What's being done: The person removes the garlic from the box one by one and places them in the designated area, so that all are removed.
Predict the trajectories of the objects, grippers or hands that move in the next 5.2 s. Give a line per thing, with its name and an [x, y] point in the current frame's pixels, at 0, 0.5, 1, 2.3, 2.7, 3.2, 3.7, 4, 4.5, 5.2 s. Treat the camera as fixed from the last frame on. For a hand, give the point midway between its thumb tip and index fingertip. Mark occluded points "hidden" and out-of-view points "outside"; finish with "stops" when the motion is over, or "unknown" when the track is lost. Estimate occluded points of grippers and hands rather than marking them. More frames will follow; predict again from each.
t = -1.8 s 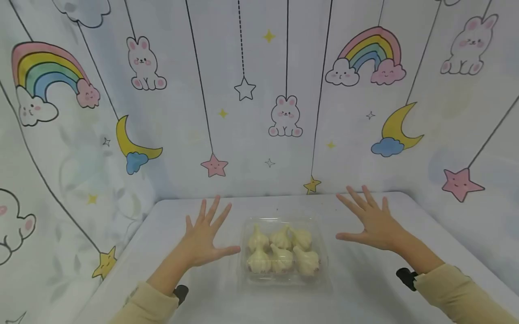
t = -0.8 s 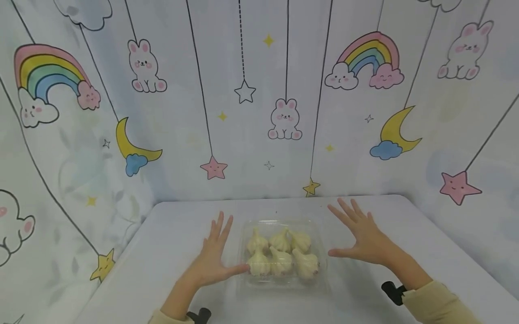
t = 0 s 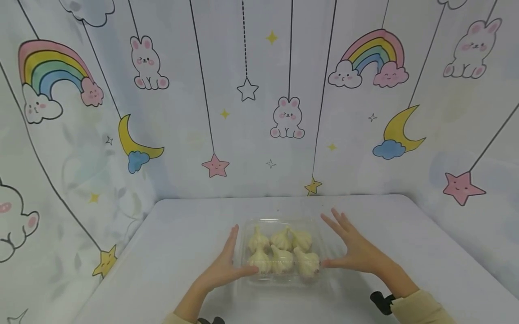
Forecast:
clear plastic clamshell box: [283, 252] [283, 252] [283, 251] [283, 247] [283, 248] [283, 247] [282, 245] [283, 244] [283, 242] [282, 240]
left hand: [248, 247] [252, 250] [255, 252] [255, 246] [252, 246] [249, 247] [244, 250] [246, 248] [255, 251] [258, 252]
right hand: [324, 239] [319, 245] [312, 251] [310, 246] [311, 246] [312, 242] [314, 228] [318, 215] [320, 203] [317, 194]

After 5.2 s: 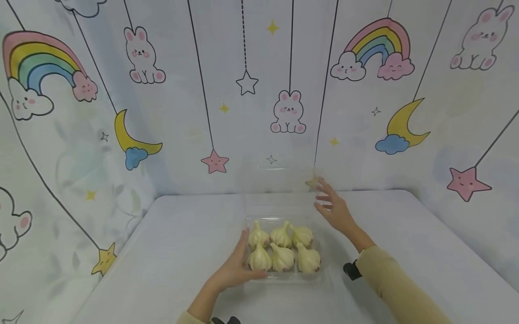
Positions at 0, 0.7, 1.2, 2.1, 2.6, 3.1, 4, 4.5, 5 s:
right hand: [319, 192] [315, 204] [313, 210] [313, 214] [306, 217] [291, 220] [265, 224] [256, 228] [252, 231]

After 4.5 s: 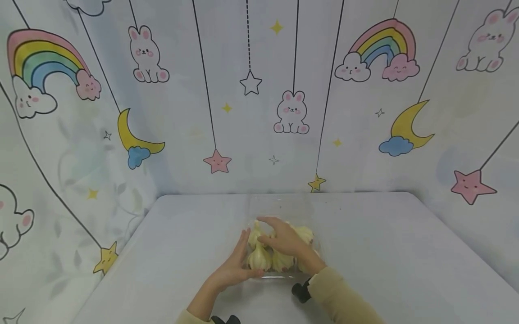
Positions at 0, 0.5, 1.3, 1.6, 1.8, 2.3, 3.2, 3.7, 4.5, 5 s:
garlic bulb: [257, 237] [257, 237] [258, 233] [258, 233] [258, 232] [259, 228] [265, 221] [274, 221] [289, 226] [303, 224]
right hand: [259, 229] [254, 232] [251, 233] [253, 233] [253, 231] [255, 228] [263, 221] [273, 219] [289, 220] [304, 220]

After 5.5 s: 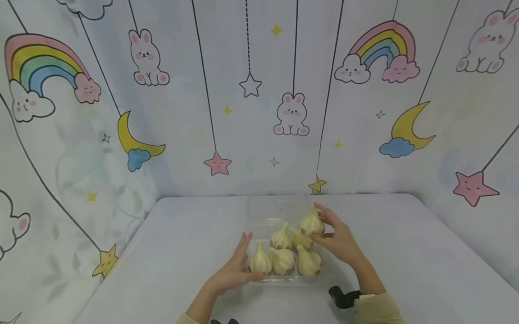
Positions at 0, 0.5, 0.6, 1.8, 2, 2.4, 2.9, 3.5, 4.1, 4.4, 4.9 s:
garlic bulb: [312, 224] [317, 222] [319, 222] [339, 223] [339, 226] [340, 231] [339, 235] [338, 236] stops
right hand: [313, 220] [320, 218] [322, 218] [343, 219] [344, 223] [344, 226] [343, 227] [344, 230] [345, 223] [342, 220] [320, 221]

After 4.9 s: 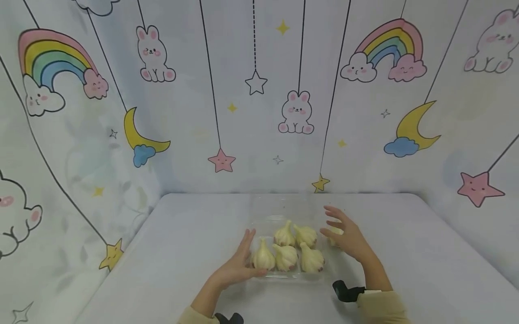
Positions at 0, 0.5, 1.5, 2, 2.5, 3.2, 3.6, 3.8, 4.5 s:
garlic bulb: [285, 235] [285, 235] [285, 235] [285, 235] [281, 234] [280, 233] [278, 231] [279, 229] [282, 224]
right hand: [325, 219] [302, 223] [288, 227] [281, 226] [276, 229] [275, 231] [276, 229] [277, 226] [280, 220]

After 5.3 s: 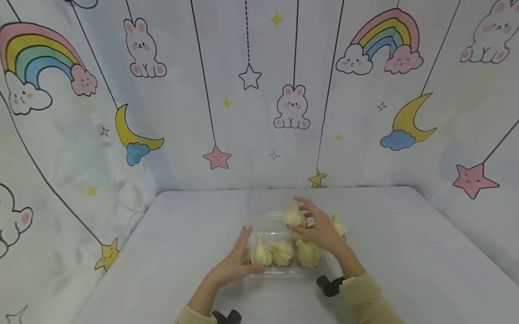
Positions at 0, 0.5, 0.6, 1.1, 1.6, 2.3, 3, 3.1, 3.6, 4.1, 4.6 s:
garlic bulb: [294, 218] [306, 217] [308, 218] [322, 216] [335, 214] [349, 215] [357, 219] [358, 220] [359, 226] stops
right hand: [293, 213] [307, 212] [309, 212] [325, 211] [339, 209] [352, 210] [362, 215] [362, 216] [361, 222] stops

